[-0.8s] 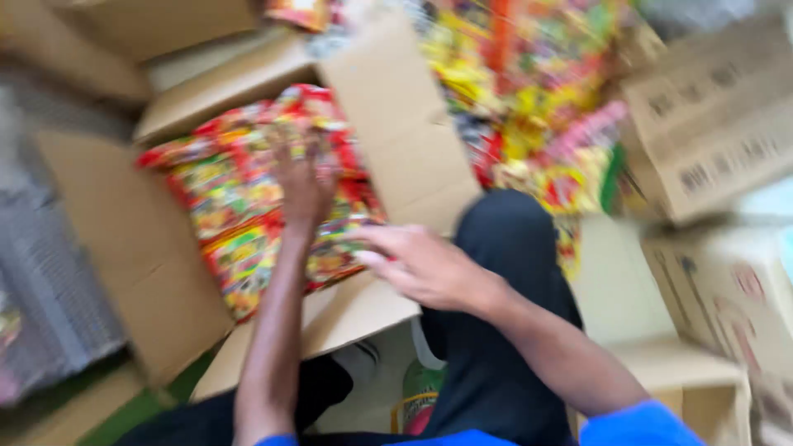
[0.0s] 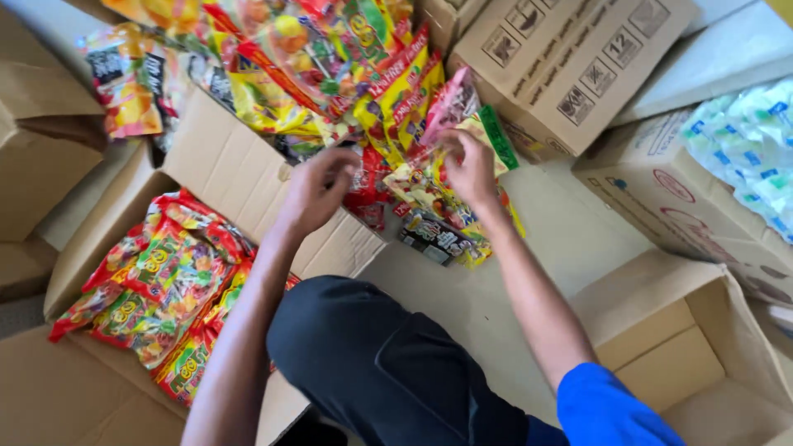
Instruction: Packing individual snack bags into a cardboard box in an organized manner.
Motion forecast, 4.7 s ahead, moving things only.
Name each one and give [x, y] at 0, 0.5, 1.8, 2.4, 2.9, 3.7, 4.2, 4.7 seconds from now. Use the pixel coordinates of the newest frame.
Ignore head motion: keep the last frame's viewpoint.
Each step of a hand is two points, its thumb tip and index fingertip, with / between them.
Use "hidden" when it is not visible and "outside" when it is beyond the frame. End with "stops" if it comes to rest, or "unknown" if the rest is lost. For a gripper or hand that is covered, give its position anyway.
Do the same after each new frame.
red Frooty lollipop bag with yellow top: [301, 56] [301, 56] [298, 41] [318, 134] [182, 260] [108, 363] [121, 359] [128, 362]
left hand: [347, 168]/[352, 154] [378, 219]/[361, 231] [297, 115]/[290, 91] [308, 165]/[303, 153] [193, 280]/[191, 264] [155, 346]/[103, 358] [162, 333]/[124, 330] [171, 336]/[131, 334]
right hand: [445, 148]/[435, 133] [404, 211]/[399, 202] [352, 90]/[347, 94] [347, 158]/[344, 152] [220, 242]/[237, 220] [144, 349]/[118, 311] [186, 356]/[162, 333] [186, 404]/[169, 362]

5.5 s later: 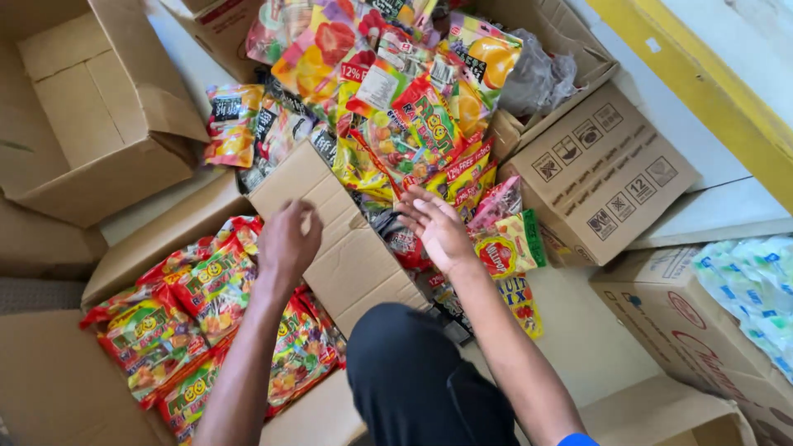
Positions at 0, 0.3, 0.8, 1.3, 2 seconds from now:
red Frooty lollipop bag: [413, 133] [416, 140] [394, 183] [333, 201] [233, 330]
left hand: [317, 215]/[311, 209] [392, 127]/[378, 95] [380, 163]/[360, 164] [283, 230]/[276, 198] [159, 381]/[158, 382]
right hand: [418, 203]/[406, 192] [424, 192]/[429, 176] [409, 193]/[409, 187] [336, 251]/[316, 205] [197, 360]/[211, 355]

